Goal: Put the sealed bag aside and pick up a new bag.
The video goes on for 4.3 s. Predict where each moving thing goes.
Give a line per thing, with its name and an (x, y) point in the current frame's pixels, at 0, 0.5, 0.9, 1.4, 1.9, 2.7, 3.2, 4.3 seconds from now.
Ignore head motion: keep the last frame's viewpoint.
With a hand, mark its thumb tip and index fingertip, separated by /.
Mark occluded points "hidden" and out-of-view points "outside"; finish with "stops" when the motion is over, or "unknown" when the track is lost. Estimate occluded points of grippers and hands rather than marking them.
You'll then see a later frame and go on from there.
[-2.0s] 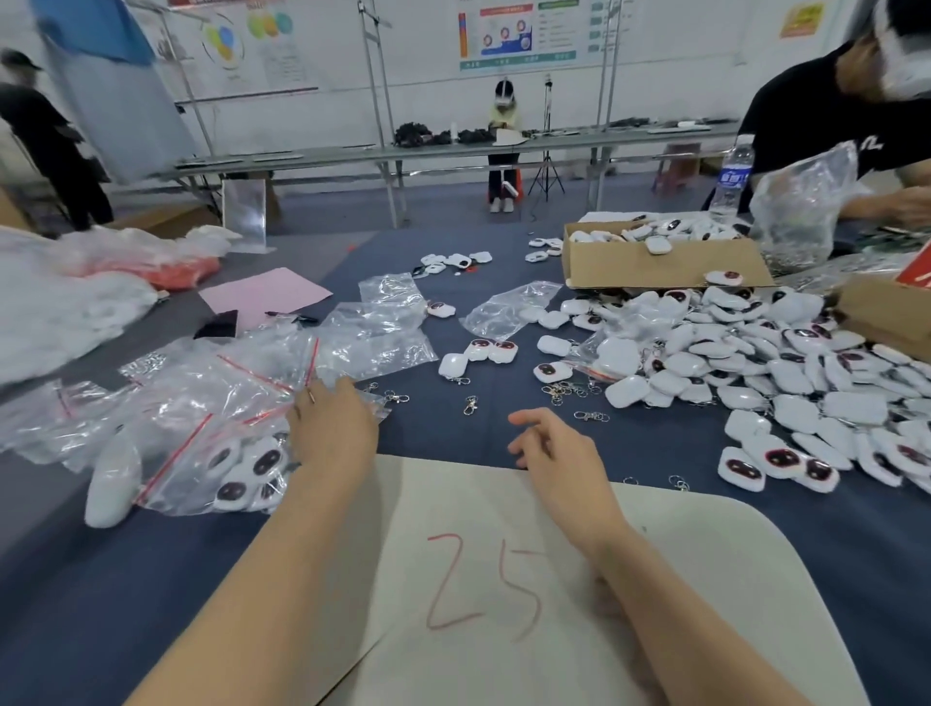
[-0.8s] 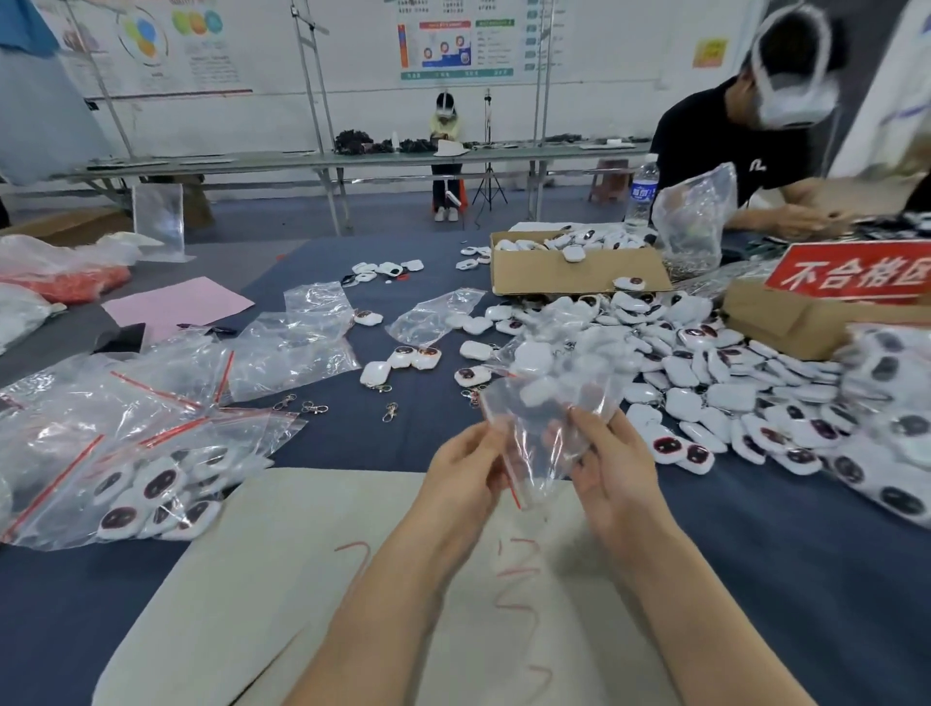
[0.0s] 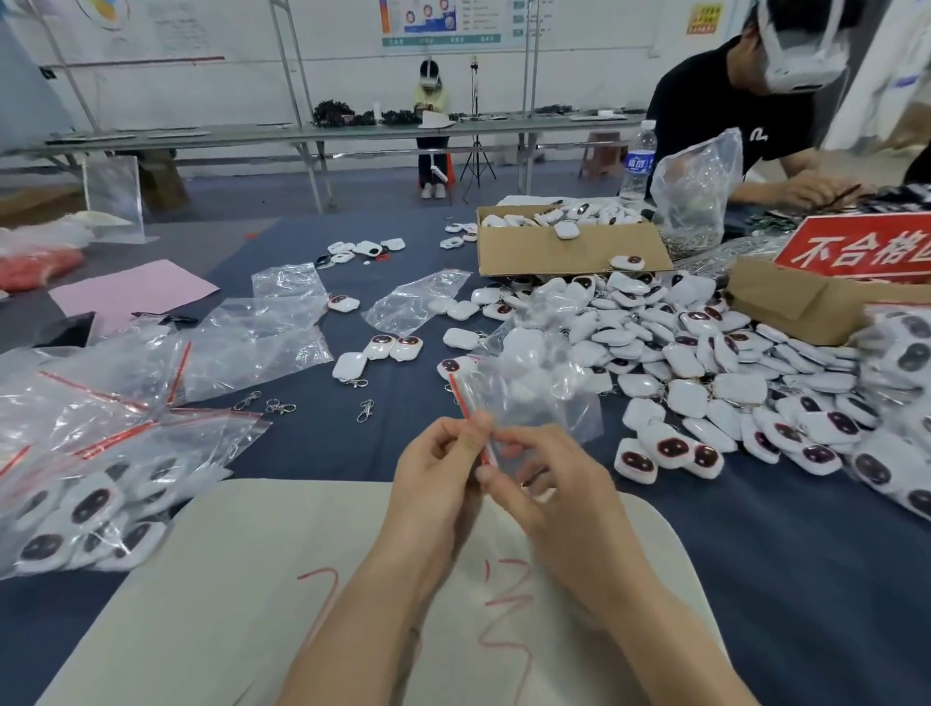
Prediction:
clear zip bag with red strip: (527, 400) (523, 417) (523, 419) (524, 420) (518, 418) (577, 433) (560, 447) (582, 521)
left hand: (489, 414)/(490, 448) (490, 419)/(510, 446) (501, 430)/(508, 437) (494, 440)/(492, 447) (462, 438)/(454, 440) (558, 479)/(548, 411) (543, 464)/(535, 436) (455, 360)/(434, 365)
right hand: (479, 468)/(487, 433) (511, 441)/(496, 446) (508, 445)/(492, 445) (515, 446)/(504, 453) (558, 432)/(570, 419) (661, 391)/(656, 374) (629, 392)/(629, 390) (592, 413)/(569, 394)

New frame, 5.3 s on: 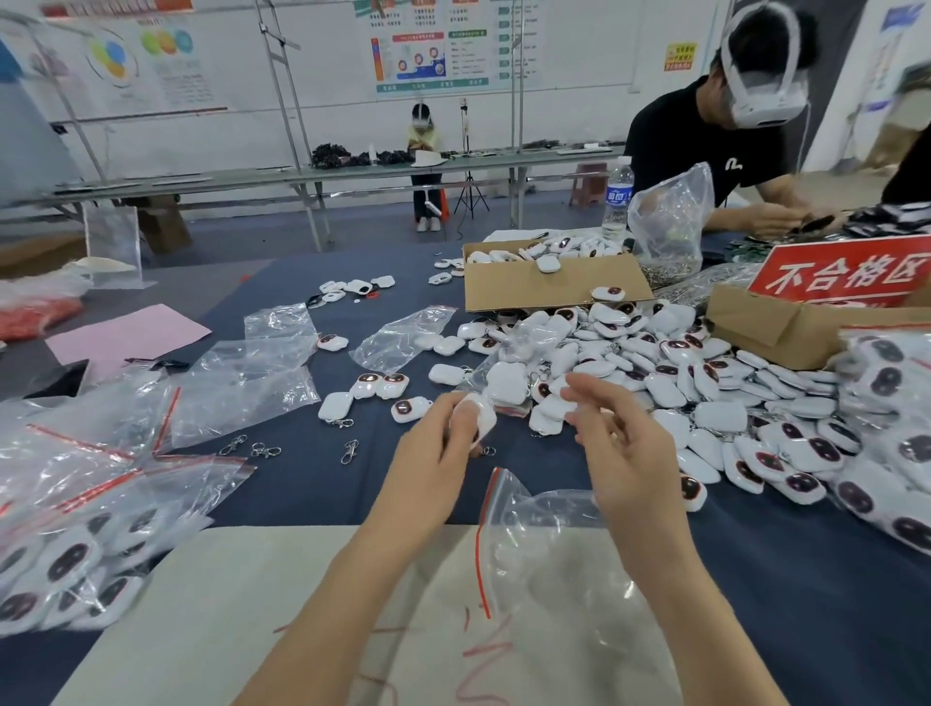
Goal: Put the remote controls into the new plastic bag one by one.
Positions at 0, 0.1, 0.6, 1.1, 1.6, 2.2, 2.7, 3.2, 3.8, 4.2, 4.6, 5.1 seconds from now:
white keychain remote control: (476, 416) (476, 447) (466, 458) (466, 465) (471, 467) (481, 461) (474, 459) (461, 452) (455, 451) (443, 460) (429, 463) (436, 453)
left hand: (472, 403)/(491, 419) (488, 435)/(484, 426) (455, 443)/(479, 434) (456, 449)/(477, 441) (462, 453)/(485, 439) (479, 462)/(493, 429) (481, 472)/(491, 429) (461, 462)/(469, 449) (453, 459)/(468, 437) (445, 463)/(448, 451) (435, 472)/(431, 470) (449, 455)/(451, 437)
right hand: (585, 404)/(567, 377) (531, 413)/(517, 386) (476, 465)/(476, 433) (479, 460)/(476, 444) (484, 459)/(479, 446) (496, 450)/(491, 440) (492, 447)/(490, 434) (480, 465)/(482, 432) (480, 464)/(481, 437) (476, 485)/(472, 451) (463, 493)/(463, 455) (486, 460)/(483, 442)

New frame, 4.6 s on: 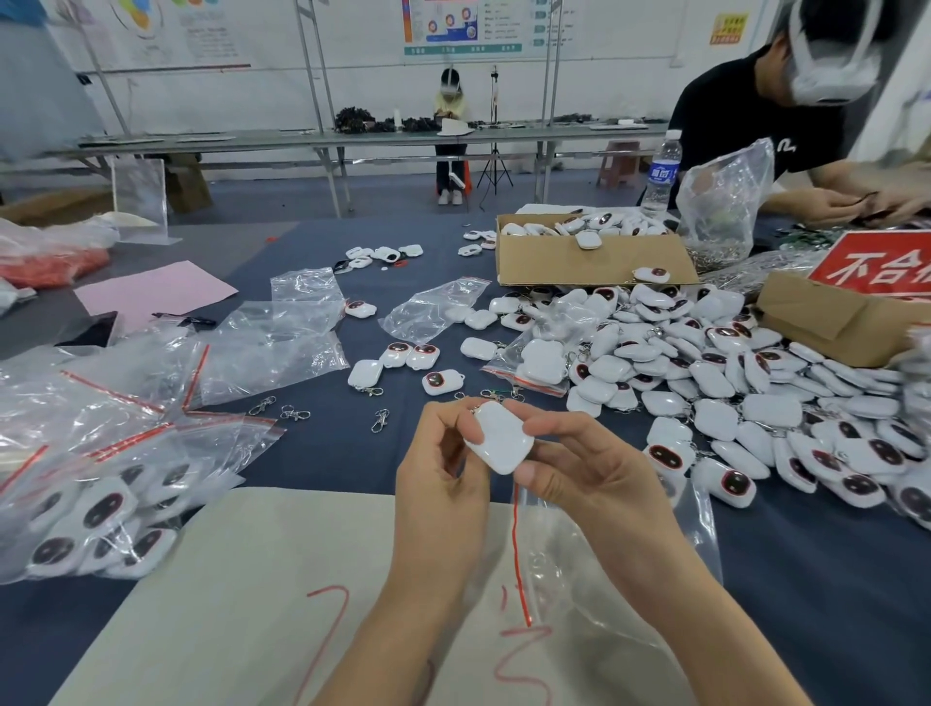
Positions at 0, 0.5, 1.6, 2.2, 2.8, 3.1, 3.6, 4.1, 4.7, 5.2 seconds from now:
clear zip bag with red strip: (596, 559) (596, 559) (611, 557) (611, 538) (602, 541) (611, 584) stops
white keychain remote control: (499, 437) (512, 426) (522, 506) (600, 520) (613, 598) stops
white keychain remote control: (669, 454) (669, 454) (669, 454) (669, 454) (663, 456) (660, 457) (639, 469) (656, 471) (645, 401) (522, 440)
left hand: (478, 447)/(478, 445) (496, 430)/(503, 412) (499, 471)/(517, 479) (573, 480)/(578, 493) (529, 462)/(524, 501) (490, 444)/(498, 472) (488, 441)/(505, 459) (493, 445)/(510, 466) (494, 435)/(520, 446) (509, 428)/(528, 442)
right hand: (515, 471)/(518, 431) (541, 439)/(538, 419) (553, 456)/(550, 445) (587, 431)/(579, 420) (602, 429)/(586, 422) (637, 457)/(649, 421) (675, 420)/(658, 389) (608, 466)/(614, 465) (656, 399)/(654, 371) (535, 459)/(533, 448)

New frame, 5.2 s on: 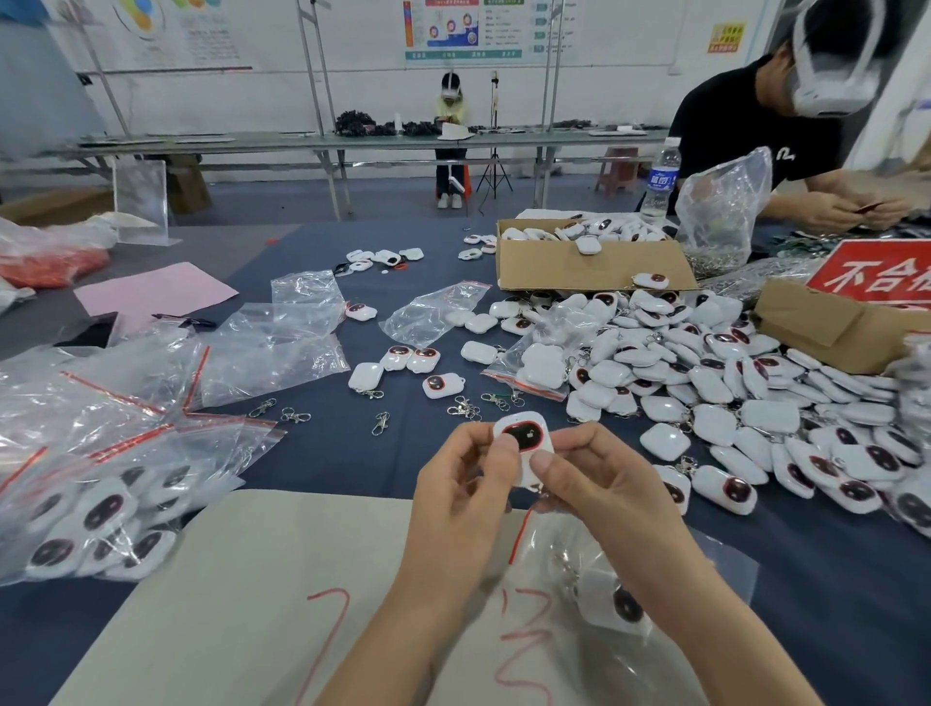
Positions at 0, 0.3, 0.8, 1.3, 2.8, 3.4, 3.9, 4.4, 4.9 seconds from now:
white keychain remote control: (524, 444) (521, 448) (531, 449) (536, 451) (525, 442) (533, 448) (532, 444) (528, 448) (545, 443)
left hand: (511, 432)/(530, 446) (512, 436)/(531, 444) (526, 442)/(539, 442) (531, 446)/(544, 446) (526, 452)/(535, 433) (530, 452)/(545, 444) (528, 444)/(541, 439) (523, 441)/(535, 446) (538, 455)/(543, 428)
right hand: (537, 463)/(534, 452) (538, 456)/(521, 450) (545, 443)/(522, 441) (549, 446)/(528, 450) (533, 461)/(524, 436) (539, 451)/(531, 431) (539, 447)/(533, 434) (543, 445)/(524, 432) (566, 442)/(535, 403)

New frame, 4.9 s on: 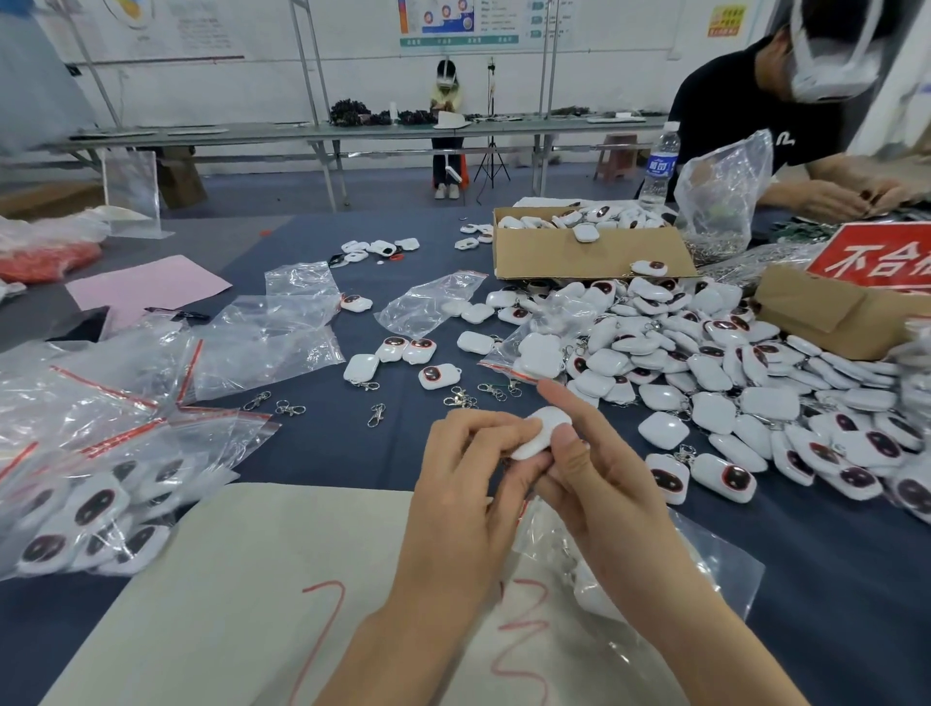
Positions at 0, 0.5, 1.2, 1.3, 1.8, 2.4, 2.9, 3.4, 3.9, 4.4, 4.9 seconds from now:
clear zip bag with red strip: (611, 582) (611, 582) (611, 582) (611, 582) (611, 582) (611, 582) (603, 563) (615, 556) (630, 582) (591, 584) (591, 584)
white keychain remote control: (596, 592) (596, 592) (596, 592) (596, 592) (596, 592) (596, 592) (596, 592) (613, 591) (652, 625) (634, 641) (634, 641)
white keychain remote control: (540, 432) (536, 435) (527, 451) (531, 455) (538, 452) (532, 440) (538, 498) (591, 541) (597, 557) (603, 574) (603, 574)
left hand: (534, 445)/(538, 418) (533, 445)/(518, 441) (530, 452)/(537, 448) (535, 456)/(541, 453) (535, 445)/(543, 455) (512, 430)/(535, 428) (526, 472)/(525, 480) (523, 479)/(536, 422) (553, 497)/(560, 435) (503, 473)/(522, 455) (495, 444)/(515, 430)
right hand: (562, 432)/(531, 392) (555, 419)/(542, 424) (535, 462)/(520, 420) (540, 464)/(523, 419) (546, 459)/(529, 417) (538, 438)/(549, 390) (587, 450)/(575, 419) (559, 449)/(547, 422) (552, 455)/(533, 434) (633, 472)/(645, 435) (638, 484)/(646, 433)

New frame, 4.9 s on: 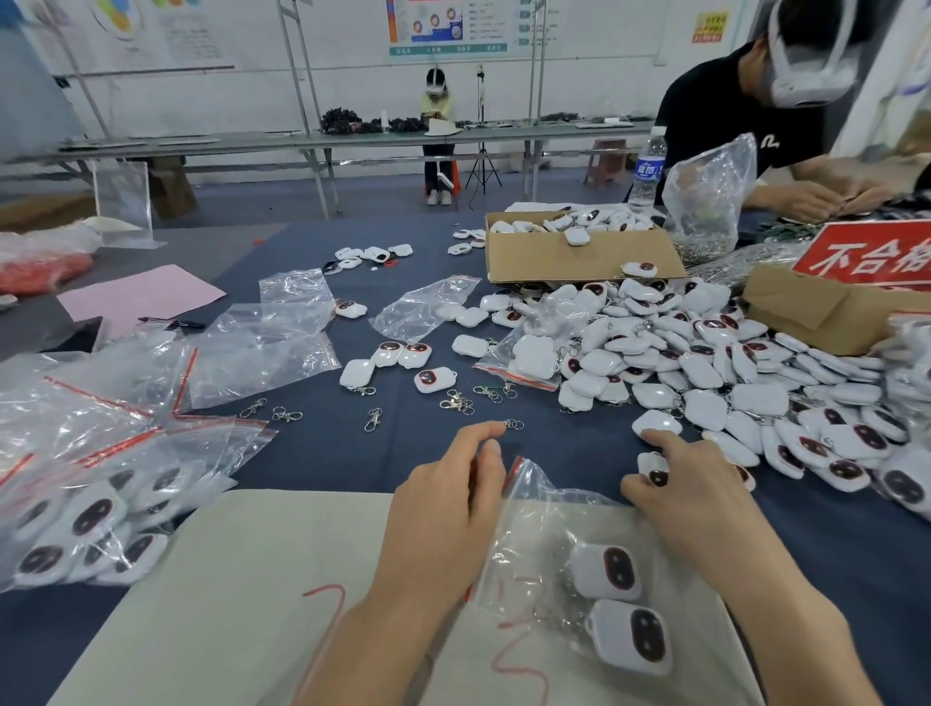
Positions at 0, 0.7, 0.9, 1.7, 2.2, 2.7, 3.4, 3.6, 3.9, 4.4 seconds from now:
white keychain remote control: (655, 469) (517, 445) (515, 446) (528, 441) (525, 433) (525, 423) (525, 431) (524, 438) (530, 442) (535, 428)
left hand: (491, 444)/(511, 431) (504, 424)/(530, 431) (503, 428)/(520, 444) (520, 431)/(538, 430) (530, 446)/(538, 415) (524, 440)/(529, 419) (512, 433)/(508, 406) (509, 441)/(511, 415) (508, 446)/(514, 433) (512, 417)/(531, 417)
right hand: (633, 481)/(640, 431) (534, 439)/(521, 448) (529, 444)/(515, 443) (539, 428)/(525, 435) (547, 429)/(525, 433) (548, 434)/(542, 398) (530, 458)/(529, 414) (546, 440)/(534, 399) (557, 435)/(540, 411) (552, 434)/(543, 426)

